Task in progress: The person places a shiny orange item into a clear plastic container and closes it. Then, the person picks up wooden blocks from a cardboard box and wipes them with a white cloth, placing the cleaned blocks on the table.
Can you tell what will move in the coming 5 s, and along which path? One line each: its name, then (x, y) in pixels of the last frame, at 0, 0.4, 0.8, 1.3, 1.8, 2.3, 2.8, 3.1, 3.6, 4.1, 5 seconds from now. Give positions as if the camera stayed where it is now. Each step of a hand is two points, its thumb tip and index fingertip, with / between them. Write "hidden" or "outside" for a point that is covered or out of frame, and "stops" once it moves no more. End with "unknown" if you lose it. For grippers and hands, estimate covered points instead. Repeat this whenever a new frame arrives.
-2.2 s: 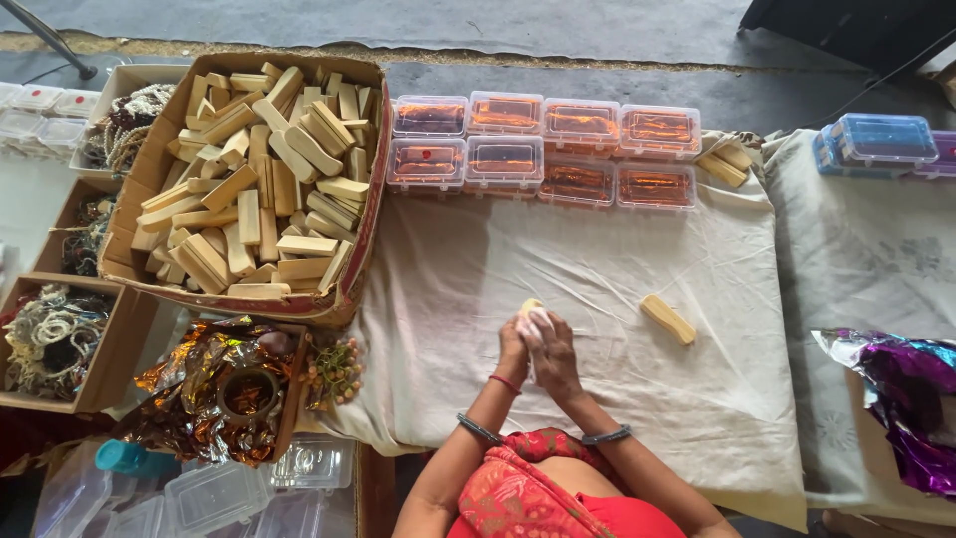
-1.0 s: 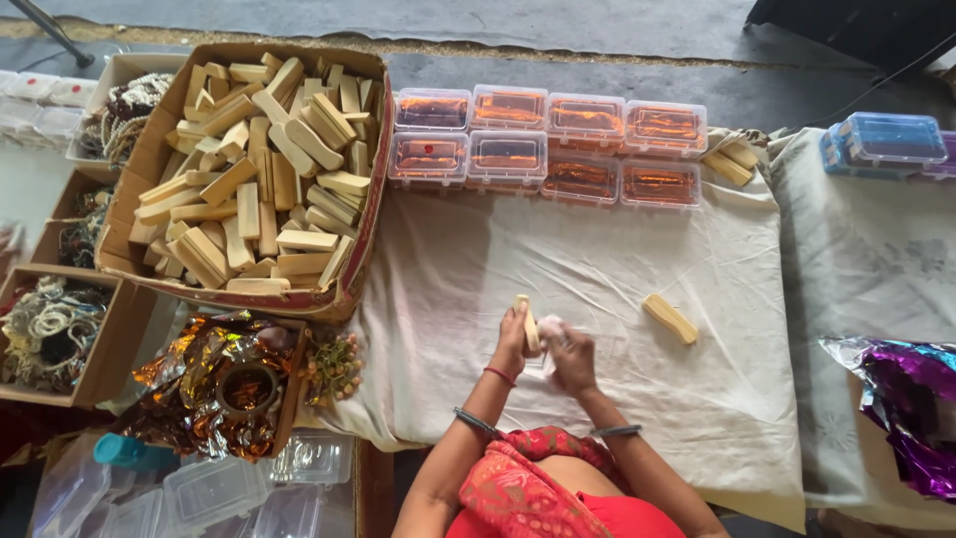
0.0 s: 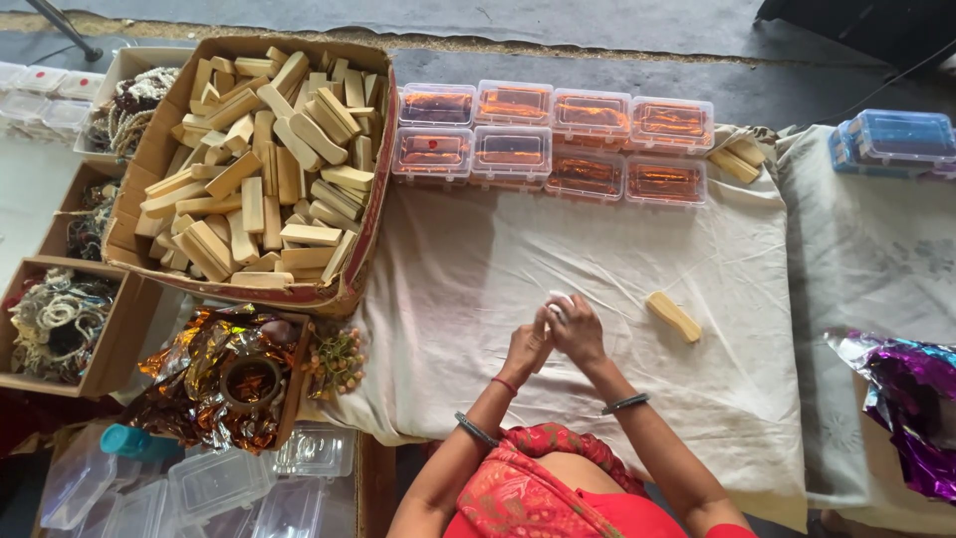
pale wooden block: (540, 322) (537, 320) (523, 311) (525, 309) (527, 306) (541, 322) (533, 309) (544, 330) (540, 320) (527, 306) (538, 328)
small white wiping cloth: (557, 308) (548, 306) (538, 333) (539, 291) (529, 319) (550, 296) (534, 315) (551, 294) (554, 305) (552, 329) (551, 297)
left hand: (539, 308)/(549, 346) (537, 301)/(552, 313) (508, 294)/(520, 296) (528, 311)/(547, 301) (495, 295)/(541, 307) (538, 298)/(551, 299) (515, 300)/(531, 305) (533, 295)/(553, 314) (548, 306)/(557, 300) (517, 286)/(528, 290) (531, 297)/(548, 317)
right hand: (549, 313)/(549, 301) (542, 307)/(543, 295) (528, 347)/(528, 325) (532, 307)/(532, 290) (523, 336)/(518, 315) (546, 301)/(546, 284) (530, 332)/(526, 312) (550, 284)/(547, 275) (553, 290)/(549, 286) (546, 336)/(544, 325) (545, 293)/(536, 292)

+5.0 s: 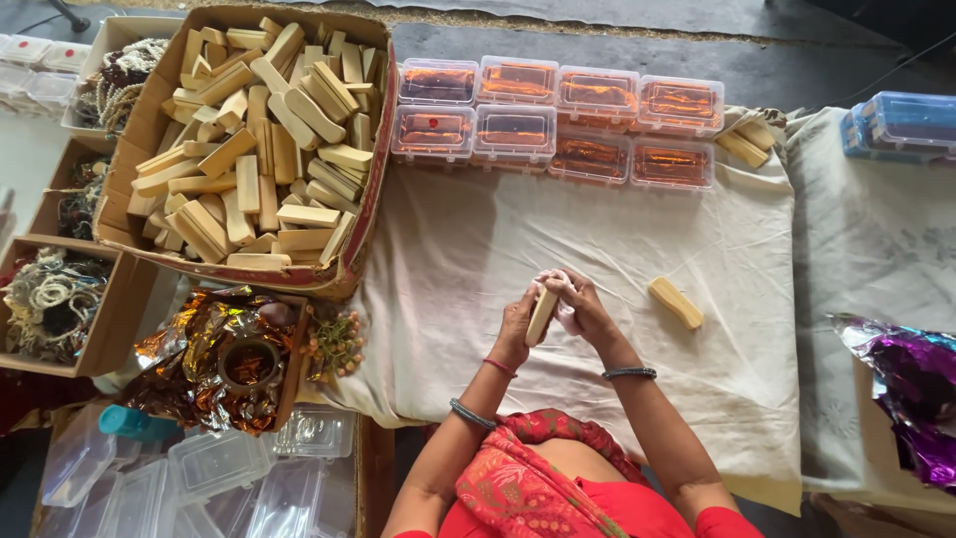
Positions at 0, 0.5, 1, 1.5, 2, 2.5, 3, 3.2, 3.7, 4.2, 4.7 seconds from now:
pale wooden block: (541, 315) (538, 285) (530, 298) stops
small white wiping cloth: (556, 285) (542, 299) (610, 308) (601, 303) (529, 284) (521, 307) (520, 310) (531, 284) (527, 283) (546, 288) (532, 326)
left hand: (535, 284)/(551, 304) (521, 279)/(541, 281) (526, 310)/(515, 294) (525, 326)/(511, 304) (523, 327)/(512, 312) (520, 328)/(511, 315) (513, 326)/(509, 314) (522, 329)/(511, 314) stops
right hand: (549, 281)/(539, 280) (534, 320)/(535, 301) (593, 311)/(609, 298) (592, 322)/(592, 297) (531, 301)/(524, 286) (529, 326)/(518, 304) (519, 335)/(510, 317) (533, 301)/(524, 285) (531, 304)/(521, 286) (535, 294)/(548, 270) (523, 335)/(530, 315)

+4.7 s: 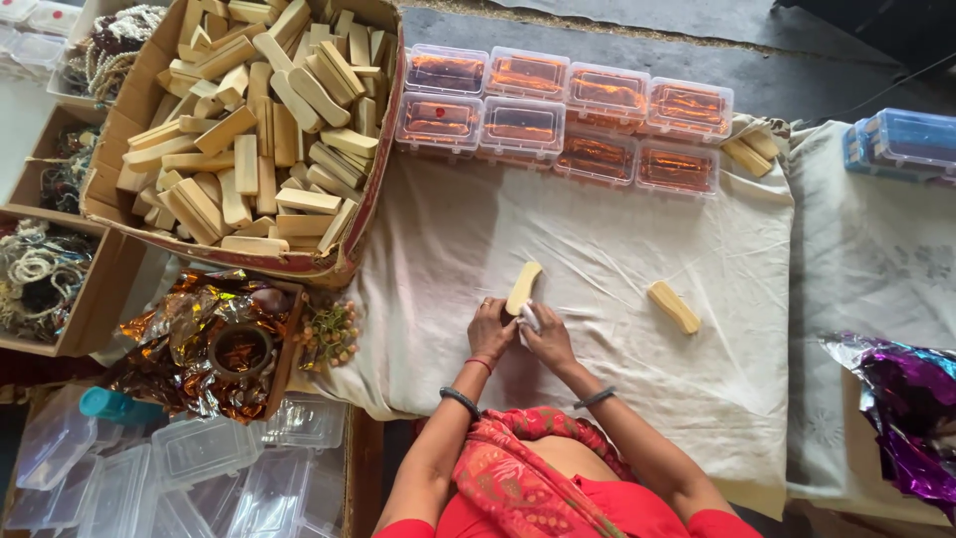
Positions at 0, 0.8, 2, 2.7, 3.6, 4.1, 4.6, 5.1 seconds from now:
small white wiping cloth: (530, 315) (525, 295) (518, 295) (549, 291) (546, 289) (547, 281) (536, 284) (531, 274)
left hand: (520, 320)/(509, 302) (518, 305)/(518, 314) (503, 304)/(517, 314) (539, 309)/(532, 300) (521, 309)/(518, 295) (521, 313)/(521, 295) (521, 306)/(522, 309) (514, 304)/(520, 316)
right hand: (521, 324)/(528, 305) (522, 312)/(515, 294) (505, 300)/(517, 284) (549, 315)/(544, 285) (537, 311)/(539, 283) (552, 304)/(544, 268) (534, 314)/(528, 279) (534, 297)/(533, 258)

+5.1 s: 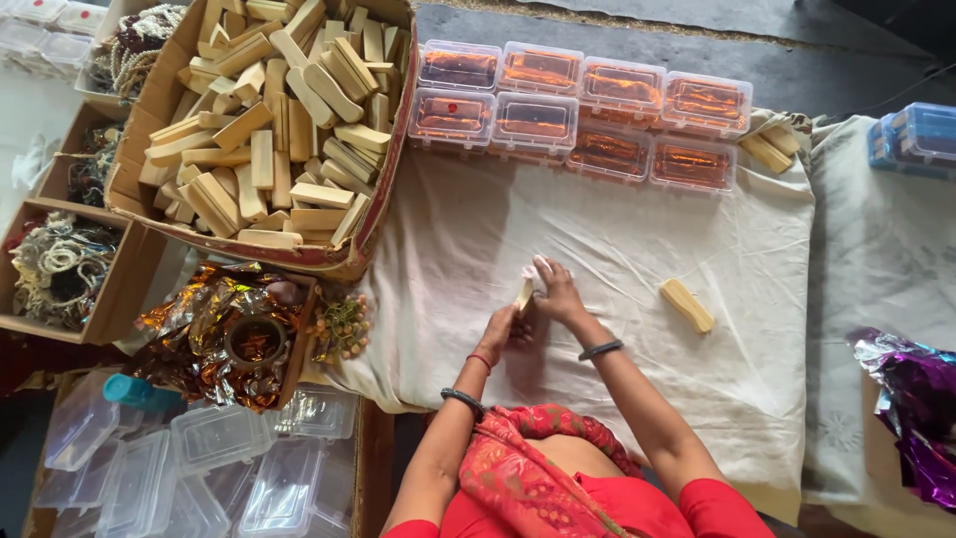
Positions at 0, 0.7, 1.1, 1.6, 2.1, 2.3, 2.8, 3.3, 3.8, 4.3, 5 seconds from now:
pale wooden block: (524, 294) (524, 290) (522, 302) (522, 298) (509, 305) (512, 309) (521, 295) (518, 302) (525, 303) (534, 300) (556, 266)
small white wiping cloth: (533, 272) (534, 314) (548, 322) (532, 293) (513, 295) (524, 302) (539, 281) (527, 277) (544, 293) (534, 318) (634, 353)
left hand: (517, 302)/(524, 314) (517, 301)/(530, 321) (521, 304)/(526, 312) (538, 297)/(531, 291) (508, 299)/(509, 294) (513, 318)/(506, 313) (508, 302)/(515, 301) (506, 301)/(517, 299) (511, 307)/(523, 312) (525, 303)/(533, 307) (533, 275)/(530, 247)
right hand: (537, 296)/(536, 257) (525, 316)/(535, 299) (535, 332)/(541, 308) (526, 307)/(522, 297) (508, 296)/(506, 286) (520, 297)/(519, 286) (532, 293)/(532, 282) (521, 287)/(521, 270) (539, 286)/(544, 281) (527, 329)/(527, 314) (623, 357)/(636, 339)

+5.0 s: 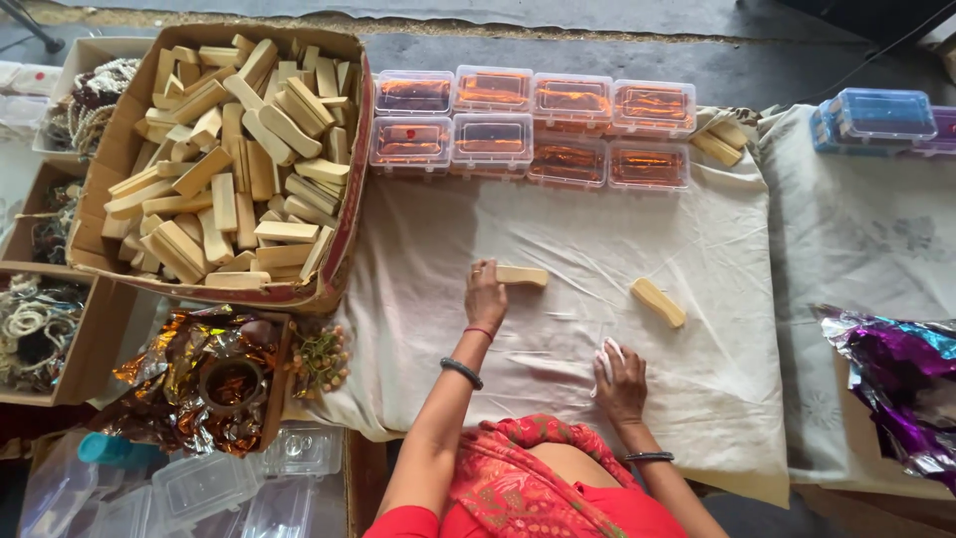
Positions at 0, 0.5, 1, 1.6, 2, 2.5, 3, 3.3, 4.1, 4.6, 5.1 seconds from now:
pale wooden block: (657, 302) (657, 302) (657, 302) (657, 302) (657, 302) (637, 301) (523, 308) (515, 311) (523, 319) (515, 301) (514, 308)
small white wiping cloth: (606, 356) (602, 355) (602, 359) (597, 371) (640, 348) (640, 294) (537, 309) (511, 321) (533, 287) (508, 319) (510, 310)
left hand: (504, 288)/(498, 261) (504, 370)/(508, 361) (494, 366)/(500, 365) (490, 373)/(495, 372) (495, 366)/(499, 365) (479, 356)/(480, 352) (516, 301)/(536, 300) (506, 297)/(530, 302) (517, 307)/(532, 306) (490, 292)/(525, 295) (490, 293)/(522, 298)
right hand: (597, 360)/(607, 341) (592, 360)/(599, 343) (593, 365)/(603, 348) (583, 374)/(602, 356) (628, 359)/(634, 340) (629, 311)/(641, 282) (520, 315)/(535, 299) (506, 330)/(512, 308) (527, 299)/(526, 278) (505, 333)/(501, 313) (500, 322)/(502, 304)

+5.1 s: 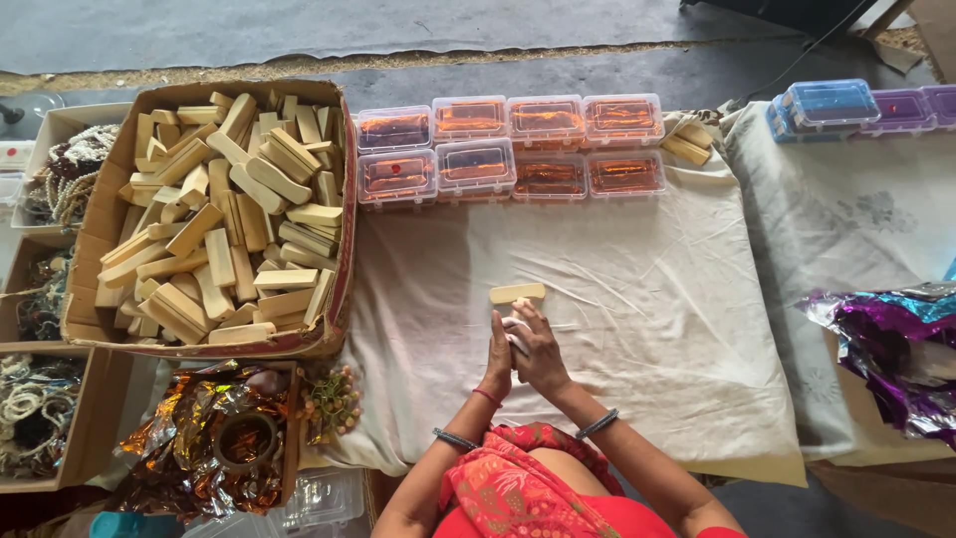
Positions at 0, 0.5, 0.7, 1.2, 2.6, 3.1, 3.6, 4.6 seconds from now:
small white wiping cloth: (515, 327) (537, 299) (521, 311) (514, 332) (529, 319) (523, 300) (511, 334) (521, 325)
left hand: (493, 313)/(523, 313) (525, 316)/(539, 332) (501, 309)/(519, 299) (496, 309)/(518, 306) (513, 311)/(530, 301) (516, 320)/(532, 326) (489, 313)/(527, 314) (506, 313)/(523, 312)
right hand: (508, 340)/(507, 322) (528, 296)/(532, 289) (511, 319)/(522, 298) (509, 341)/(509, 322) (526, 315)/(535, 291) (517, 294)/(522, 280) (504, 346)/(507, 326) (514, 335)/(518, 313)

